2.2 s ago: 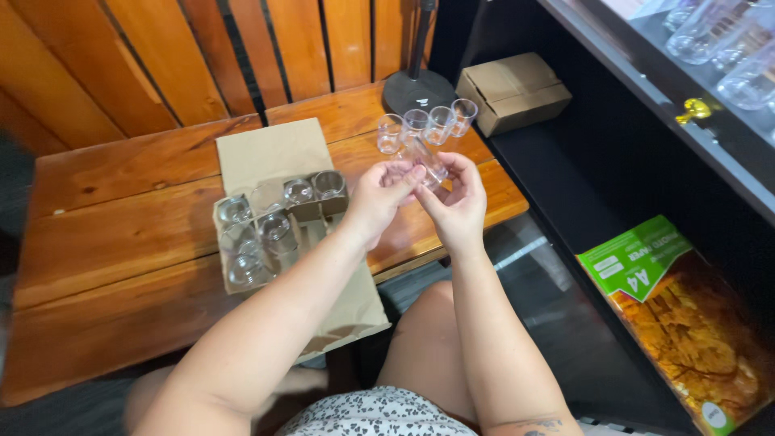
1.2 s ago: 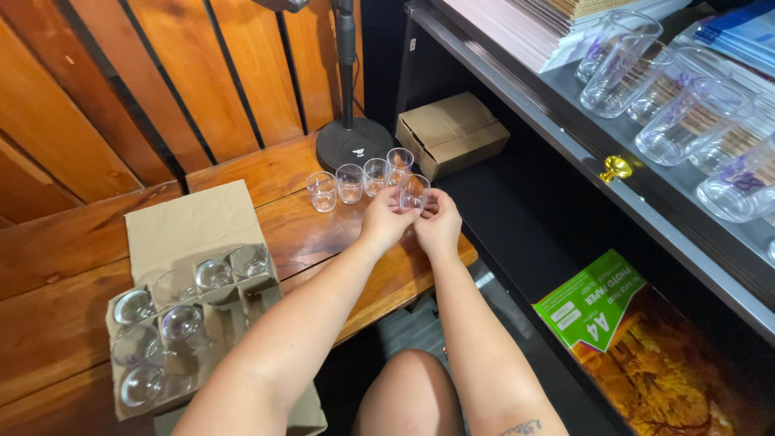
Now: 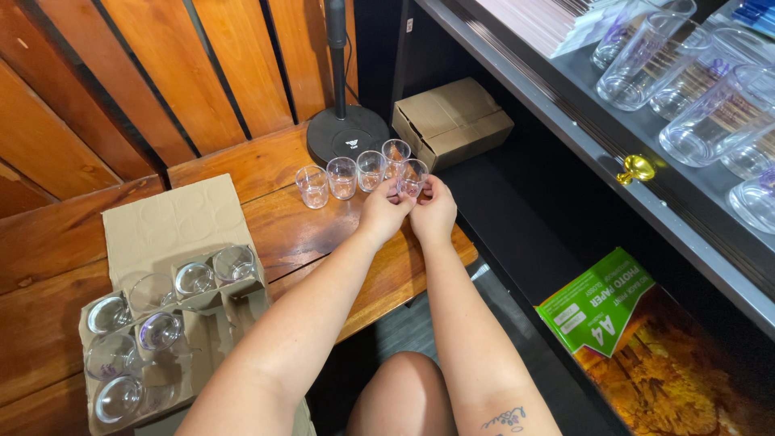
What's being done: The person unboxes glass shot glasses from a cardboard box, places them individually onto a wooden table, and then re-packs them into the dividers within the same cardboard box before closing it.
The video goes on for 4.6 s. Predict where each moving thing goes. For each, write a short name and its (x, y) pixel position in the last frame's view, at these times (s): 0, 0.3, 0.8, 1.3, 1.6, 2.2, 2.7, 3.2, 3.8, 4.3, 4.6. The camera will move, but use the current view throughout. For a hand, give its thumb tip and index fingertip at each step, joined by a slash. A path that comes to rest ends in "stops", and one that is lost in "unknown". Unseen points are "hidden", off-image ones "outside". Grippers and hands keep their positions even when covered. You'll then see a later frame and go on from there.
clear shot glass: (162, 335) (162, 335) (162, 335) (162, 335) (154, 324) (152, 321) (139, 322) (144, 313) (230, 273) (333, 233) (364, 211)
left hand: (414, 198)/(396, 181) (418, 216)/(398, 198) (319, 300)/(317, 272) (139, 343)/(125, 323) (147, 343)/(141, 323) (142, 340)/(142, 316) (127, 336)/(126, 317) (121, 328)/(170, 325) (241, 290)/(220, 253) (339, 258)/(322, 215) (366, 230)/(352, 204)
right hand: (403, 192)/(424, 177) (412, 204)/(437, 184) (325, 256)/(337, 238) (189, 332)/(185, 306) (170, 348)/(171, 308) (149, 353)/(165, 308) (121, 357)/(144, 309) (136, 340)/(154, 293) (235, 303)/(251, 260) (327, 261)/(345, 222) (358, 231)/(377, 201)

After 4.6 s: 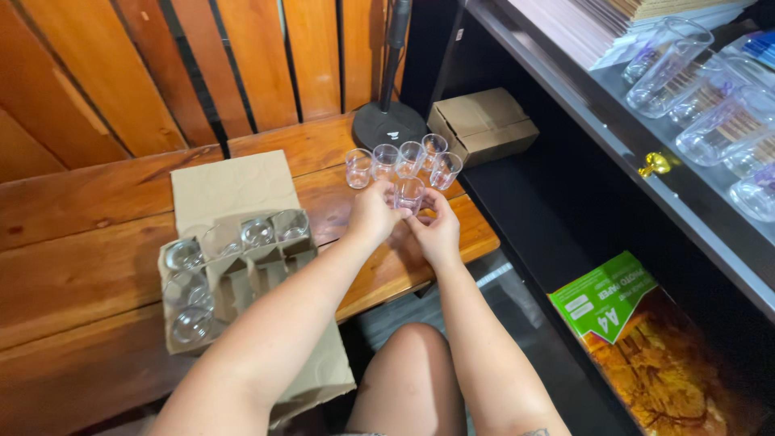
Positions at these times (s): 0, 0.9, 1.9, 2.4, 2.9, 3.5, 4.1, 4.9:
clear shot glass: (408, 196) (422, 178) stops
clear shot glass: (193, 326) (193, 326) (193, 326) (193, 326) (193, 326) (189, 320) (181, 295) (279, 230)
left hand: (408, 214)/(396, 190) (426, 194)/(410, 176) (390, 238)/(391, 221) (169, 279)/(162, 267) (162, 348)/(161, 322) (174, 343)/(169, 314) (176, 309)/(163, 276) (294, 247)/(267, 211)
right hand: (402, 212)/(422, 187) (422, 192)/(435, 179) (393, 209)/(402, 208) (267, 264)/(272, 254) (214, 332)/(206, 307) (206, 341)/(202, 305) (182, 326)/(189, 279) (282, 254)/(307, 224)

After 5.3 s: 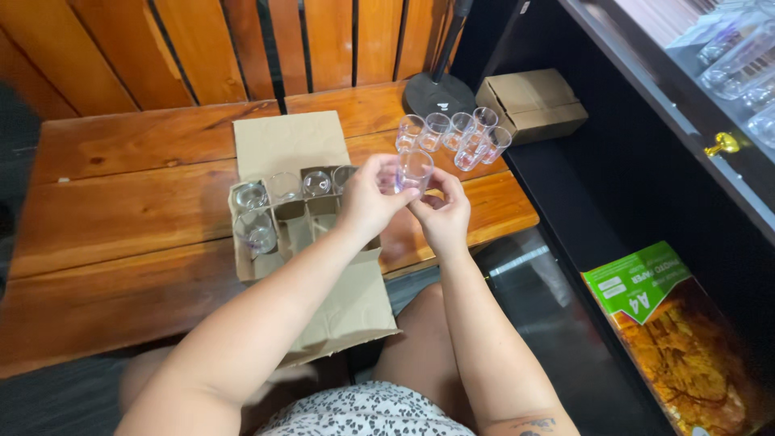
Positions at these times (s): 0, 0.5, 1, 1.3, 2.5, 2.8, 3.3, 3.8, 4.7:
clear shot glass: (412, 173) (440, 158) (443, 153) stops
left hand: (419, 193)/(399, 157) (443, 178)/(427, 158) (449, 170)/(431, 154) (449, 170)/(430, 153) (446, 195)/(437, 180) (377, 223)/(373, 207) (240, 247)/(226, 222) (245, 253)/(233, 217) (247, 251)/(234, 218)
right hand: (405, 194)/(427, 167) (435, 178)/(450, 160) (441, 168)/(454, 158) (442, 168)/(453, 160) (431, 178)/(443, 176) (393, 179)/(408, 175) (274, 220)/(276, 204) (258, 253)/(264, 218) (249, 255)/(263, 220)

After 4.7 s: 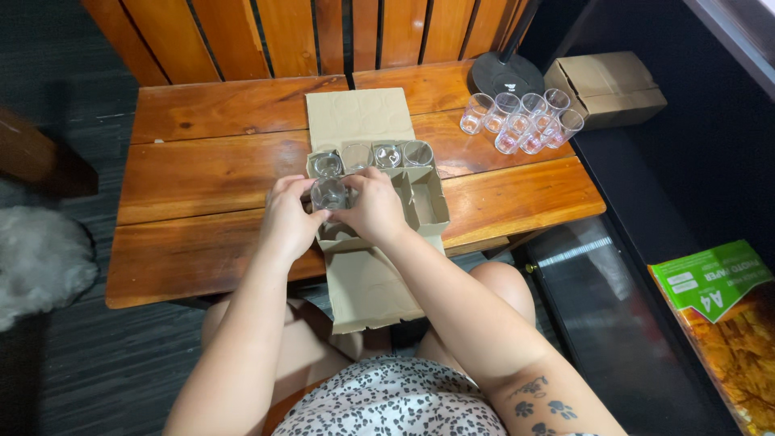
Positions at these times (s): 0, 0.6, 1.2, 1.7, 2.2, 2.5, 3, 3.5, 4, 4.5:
clear shot glass: (329, 195) (386, 152) (489, 137) (493, 129) (492, 132) (492, 132) (487, 137) stops
left hand: (327, 215)/(315, 183) (388, 178)/(370, 135) (490, 155)/(484, 123) (494, 150)/(478, 127) (497, 146)/(480, 126) (496, 147)/(479, 126) (471, 179)/(459, 158) (362, 179)/(351, 166) (348, 169)/(343, 148) (353, 169)/(348, 149)
right hand: (330, 218)/(343, 186) (383, 183)/(398, 143) (483, 153)/(505, 132) (489, 150)/(504, 140) (491, 146)/(504, 142) (492, 148)/(502, 149) (476, 158)/(484, 159) (430, 149)/(442, 147) (381, 167)/(375, 146) (373, 171)/(369, 142)

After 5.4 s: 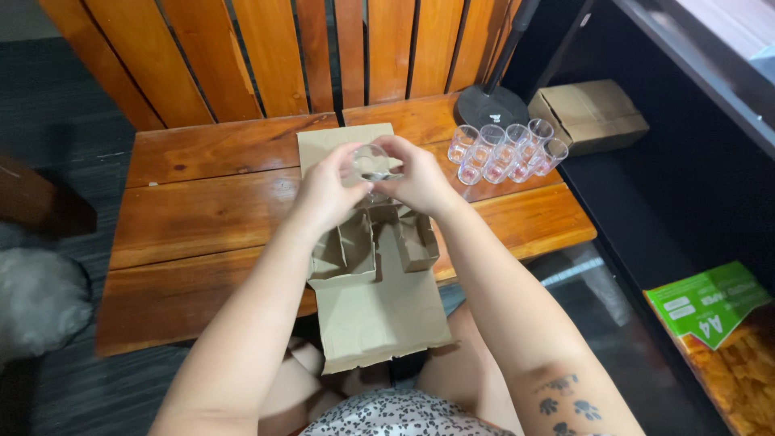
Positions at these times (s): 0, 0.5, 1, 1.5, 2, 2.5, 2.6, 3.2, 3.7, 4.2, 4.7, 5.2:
clear shot glass: (372, 165) (474, 187) (546, 194) (560, 184) (561, 181) stops
clear shot glass: (377, 193) (377, 193) (377, 193) (377, 193) (377, 193) (377, 193) (377, 193) (377, 193) (370, 190) (369, 185) (387, 162) (435, 178)
left hand: (367, 187)/(361, 145) (482, 208)/(465, 176) (551, 209)/(536, 186) (564, 195)/(550, 182) (568, 190)/(554, 178) (556, 223)/(537, 202) (549, 227)/(535, 208) (379, 179)/(382, 167) (356, 192)/(357, 184) (358, 195)/(361, 185) (366, 165)/(362, 166) (429, 163)/(421, 178)
right hand: (370, 188)/(372, 145) (468, 206)/(488, 166) (542, 204)/(569, 180) (554, 188)/(581, 178) (555, 187)/(581, 175) (579, 201)/(594, 188) (575, 196)/(587, 187) (416, 186)/(417, 174) (373, 203)/(380, 185) (364, 203)/(382, 184) (380, 174)/(391, 150) (434, 187)/(451, 154)

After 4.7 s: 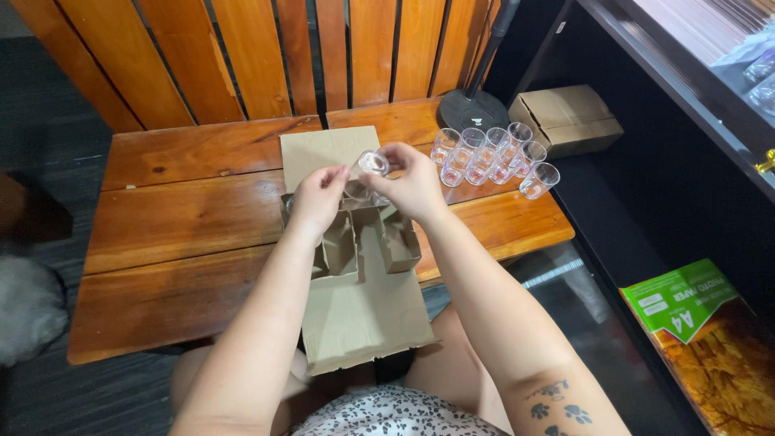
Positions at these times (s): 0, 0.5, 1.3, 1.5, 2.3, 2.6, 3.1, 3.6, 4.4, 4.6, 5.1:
clear shot glass: (371, 166) (419, 182) (511, 188) stops
left hand: (350, 169)/(347, 169) (412, 167)/(405, 181) (513, 209)/(504, 175) (518, 208)/(502, 182) (519, 203)/(505, 181) (520, 206)/(502, 187) (488, 230)/(482, 213) (383, 193)/(380, 178) (375, 205)/(370, 184) stops
right hand: (364, 178)/(374, 154) (418, 191)/(434, 158) (496, 208)/(519, 191) (514, 207)/(528, 190) (516, 201)/(534, 192) (513, 199)/(532, 193) (525, 204)/(530, 199) (424, 187)/(422, 174) (390, 206)/(392, 184) (390, 204)/(393, 184) (383, 207)/(395, 188)

